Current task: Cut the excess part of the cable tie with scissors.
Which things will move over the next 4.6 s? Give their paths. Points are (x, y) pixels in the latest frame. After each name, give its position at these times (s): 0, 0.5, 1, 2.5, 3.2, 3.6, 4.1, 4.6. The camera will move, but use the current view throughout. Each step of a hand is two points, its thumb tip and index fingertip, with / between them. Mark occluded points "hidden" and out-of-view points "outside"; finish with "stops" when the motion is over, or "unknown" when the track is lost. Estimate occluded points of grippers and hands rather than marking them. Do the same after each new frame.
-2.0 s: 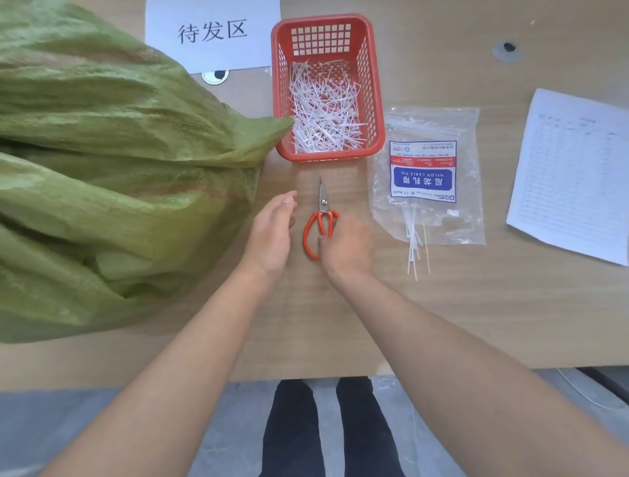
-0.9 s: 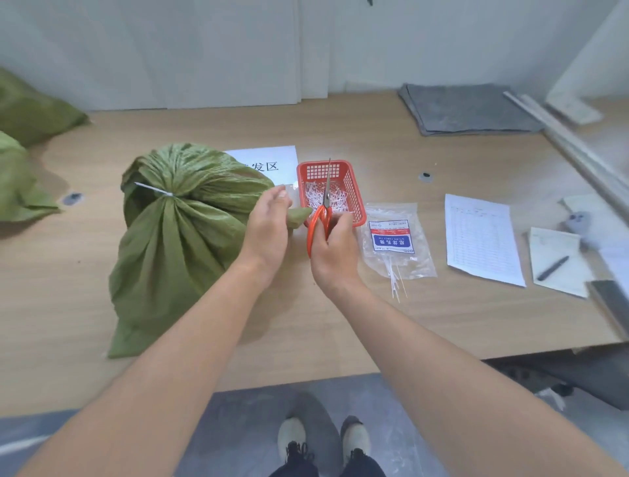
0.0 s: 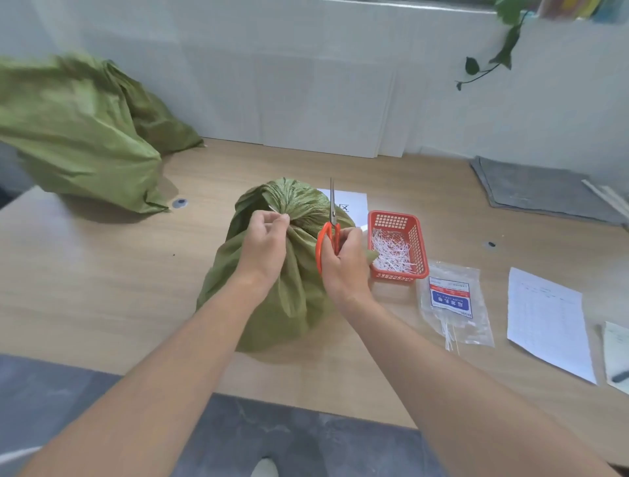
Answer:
red-handled scissors: (332, 226) (313, 226) (304, 236) (350, 223) (414, 258) (430, 273) (424, 293) (405, 317)
white cable tie tail: (273, 212) (275, 211) (276, 210) (317, 198) (390, 224) (401, 223) hidden hidden
left hand: (284, 213)/(284, 217) (276, 208)/(275, 205) (272, 199)/(271, 199) (311, 185)/(310, 190) (391, 209)/(390, 214) (406, 222)/(408, 228) (402, 237)/(394, 226) (397, 248)/(389, 245)
right hand: (328, 230)/(335, 241) (309, 234)/(320, 240) (302, 250)/(316, 249) (340, 227)/(342, 238) (400, 264)/(406, 268) (418, 277)/(424, 281) (417, 301)/(423, 300) (403, 328)/(407, 321)

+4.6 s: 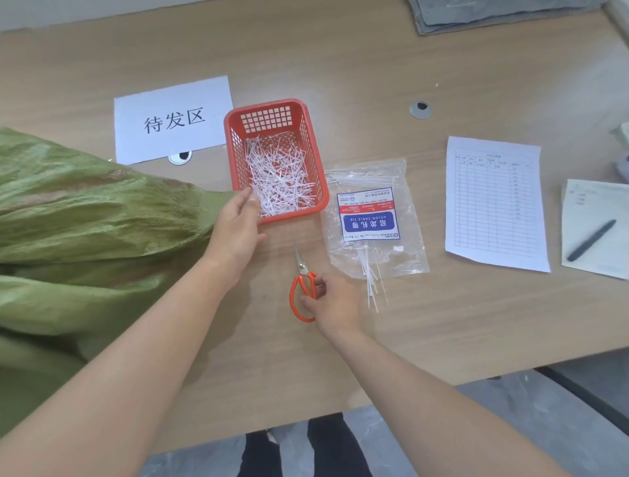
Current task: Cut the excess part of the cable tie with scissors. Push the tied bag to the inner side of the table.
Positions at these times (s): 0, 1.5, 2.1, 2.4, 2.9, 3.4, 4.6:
red-handled scissors: (305, 280) hidden (118, 424) hidden hidden hidden hidden
green woven bag: (84, 256) (84, 256) (84, 256) (84, 256) (76, 294) outside outside
left hand: (250, 195)/(246, 185) (39, 240)/(80, 232) outside outside outside unknown
right hand: (303, 301)/(305, 291) (200, 237)/(180, 264) outside outside outside outside outside

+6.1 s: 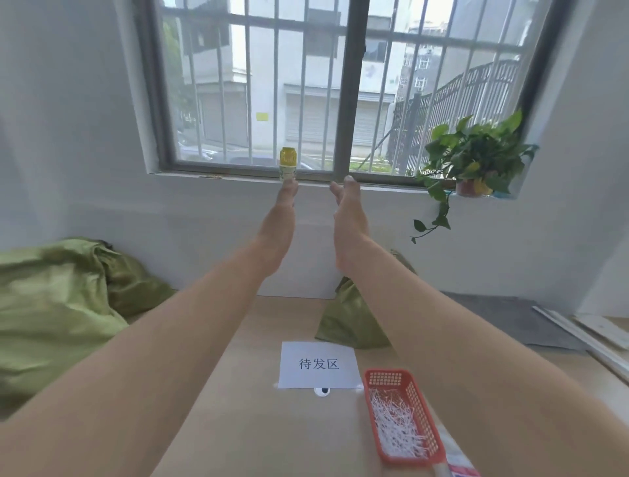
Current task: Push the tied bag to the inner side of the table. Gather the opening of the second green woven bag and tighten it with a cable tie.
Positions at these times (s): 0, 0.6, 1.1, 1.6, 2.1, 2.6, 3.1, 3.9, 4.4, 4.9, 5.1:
green woven bag: (51, 310) (51, 310) (51, 310) (51, 310) (51, 310) (30, 320) (50, 328) (47, 321) (20, 325) outside outside
left hand: (289, 178)/(297, 180) (160, 228)/(188, 224) outside outside outside outside outside outside outside outside outside
right hand: (344, 178)/(327, 182) (258, 226)/(234, 227) (37, 240)/(32, 242) outside outside (13, 237)/(22, 245) (35, 244)/(69, 258) (27, 247)/(28, 253) (2, 255)/(22, 267) (16, 246)/(10, 252) (23, 253)/(15, 259)

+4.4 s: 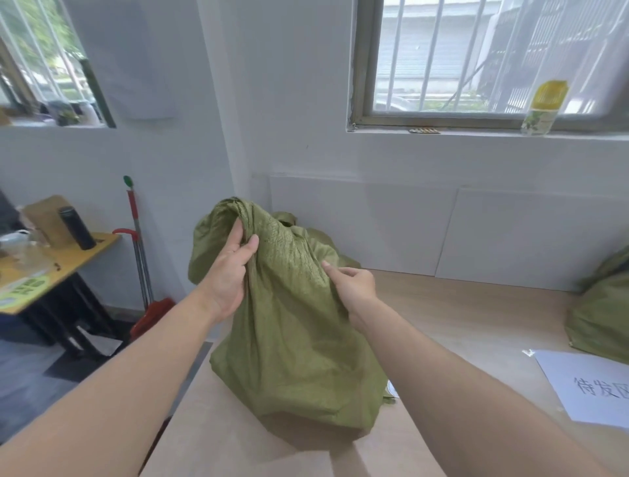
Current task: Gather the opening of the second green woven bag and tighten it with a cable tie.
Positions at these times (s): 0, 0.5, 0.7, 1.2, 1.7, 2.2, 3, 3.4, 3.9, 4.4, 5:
green woven bag: (290, 325) (323, 387) (349, 429) outside outside outside outside outside outside outside outside
left hand: (259, 238)/(259, 211) (301, 270)/(278, 220) (318, 295)/(292, 239) (611, 433)/(526, 315) outside outside outside outside outside outside outside
right hand: (322, 260)/(328, 272) (401, 263)/(393, 272) (452, 284)/(443, 294) outside outside outside outside outside outside outside outside

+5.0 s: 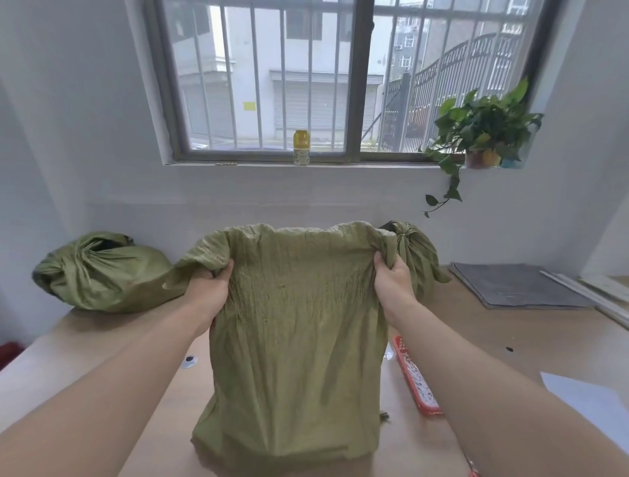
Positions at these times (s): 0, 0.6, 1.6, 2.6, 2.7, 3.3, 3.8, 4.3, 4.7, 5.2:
green woven bag: (295, 346) (294, 350) (296, 355) (297, 356) (297, 357) (296, 357) (297, 358) (298, 362) (298, 368) (296, 375)
left hand: (231, 255)/(228, 261) (234, 253)/(240, 264) (284, 279)/(275, 277) (262, 278)/(256, 277) (262, 280)/(262, 283) (292, 290)/(277, 289) (278, 283)/(266, 282) (280, 286)/(273, 290) (290, 278)/(274, 284) (284, 284)/(274, 287)
right hand: (379, 251)/(369, 249) (372, 253)/(361, 254) (346, 272)/(357, 260) (351, 266)/(345, 267) (349, 267)/(344, 269) (349, 277)/(341, 254) (328, 284)/(336, 260) (325, 286)/(330, 266) (320, 279)/(325, 262) (295, 286)/(313, 296)

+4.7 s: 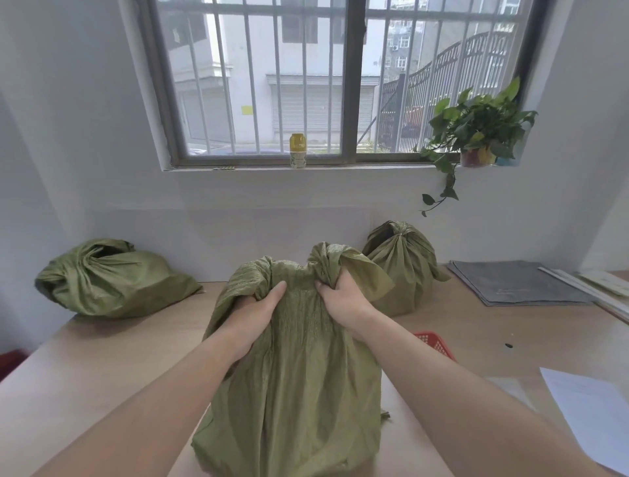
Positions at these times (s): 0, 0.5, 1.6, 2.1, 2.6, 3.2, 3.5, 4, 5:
green woven bag: (295, 367) (293, 373) (302, 367) (299, 364) (295, 367) (285, 378) (287, 375) (306, 380) (319, 383)
left hand: (285, 278)/(271, 285) (279, 285)/(270, 288) (292, 268)/(292, 268) (289, 259)/(308, 273) (294, 266)/(315, 279) (278, 296)/(291, 298) (313, 339)/(294, 295) (328, 320)/(321, 326) (332, 319)/(347, 330)
right hand: (315, 279)/(320, 262) (290, 286)/(309, 296) (302, 290)/(290, 287) (293, 289)/(289, 287) (287, 304)/(283, 295) (284, 289)/(281, 284) (271, 274)/(278, 264) (284, 293)/(280, 294) (363, 301)/(358, 313)

